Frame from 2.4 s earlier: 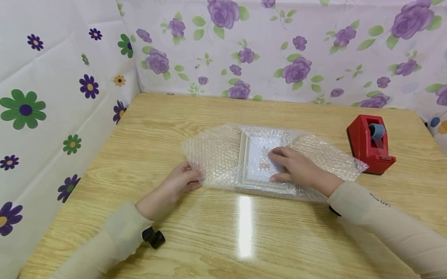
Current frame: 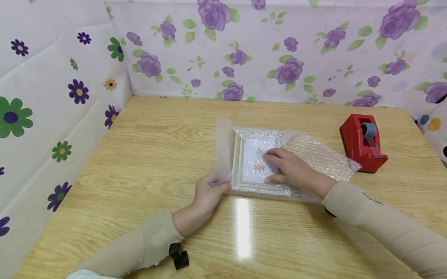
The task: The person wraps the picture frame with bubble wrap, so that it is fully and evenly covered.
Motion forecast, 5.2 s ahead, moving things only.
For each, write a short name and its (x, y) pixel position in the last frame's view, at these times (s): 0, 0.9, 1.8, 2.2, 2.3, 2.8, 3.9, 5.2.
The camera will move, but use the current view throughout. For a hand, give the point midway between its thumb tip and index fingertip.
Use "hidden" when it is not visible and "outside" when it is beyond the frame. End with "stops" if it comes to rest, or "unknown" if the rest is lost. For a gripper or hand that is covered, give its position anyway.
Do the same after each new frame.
left hand: (227, 181) (230, 176) (235, 153) (237, 153) (237, 151) (240, 152) (244, 156) (248, 150)

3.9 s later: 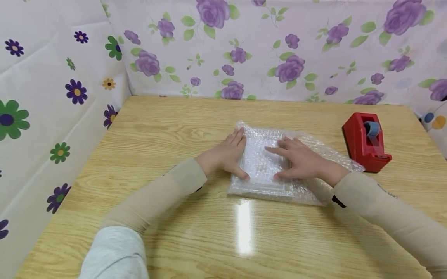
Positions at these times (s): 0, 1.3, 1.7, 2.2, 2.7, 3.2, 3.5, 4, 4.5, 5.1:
left hand: (245, 156) (248, 150) (241, 174) (244, 177) (245, 178) (249, 182) stops
right hand: (266, 161) (263, 164) (263, 163) (263, 163) (265, 161) (271, 159) (283, 152) (328, 151) (345, 170) (339, 172)

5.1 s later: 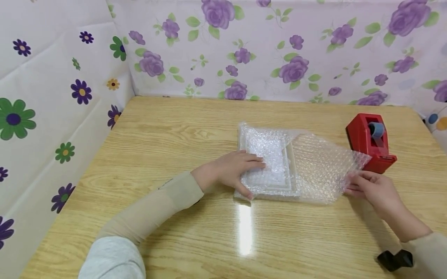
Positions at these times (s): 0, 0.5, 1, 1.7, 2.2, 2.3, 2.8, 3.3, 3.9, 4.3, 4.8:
clear bubble wrap sheet: (287, 164) (287, 165) (287, 164) (276, 163) (270, 162) (270, 162) (269, 163) (267, 161) (267, 163) (267, 163) (268, 169)
right hand: (343, 173) (343, 164) (335, 156) (302, 147) (280, 148) (277, 149) (267, 153) (263, 156) (259, 164) (257, 167) (260, 172)

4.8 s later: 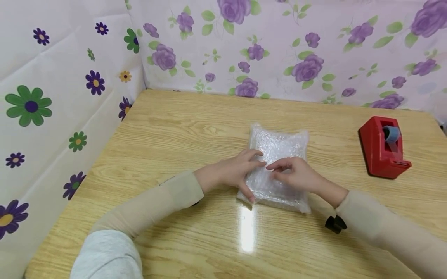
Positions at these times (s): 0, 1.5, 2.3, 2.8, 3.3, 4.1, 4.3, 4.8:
left hand: (257, 181) (258, 181) (259, 177) (262, 181) (263, 182) (263, 184) stops
right hand: (268, 171) (299, 132) (291, 175) (284, 184) (283, 185) (283, 184) (285, 182) (326, 155)

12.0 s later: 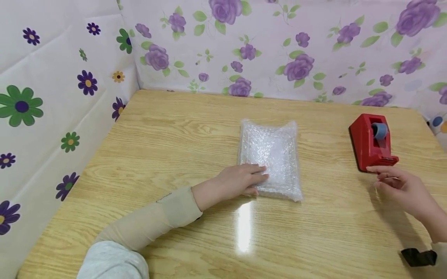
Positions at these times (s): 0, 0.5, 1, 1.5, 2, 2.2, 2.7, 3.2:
strip of clear tape: (374, 184) (362, 168) (334, 159) (299, 154) (272, 150) (263, 149) (246, 152) (241, 152)
right hand: (365, 174) (356, 160) (330, 156) (296, 151) (269, 146) (261, 146) (246, 149) (240, 150)

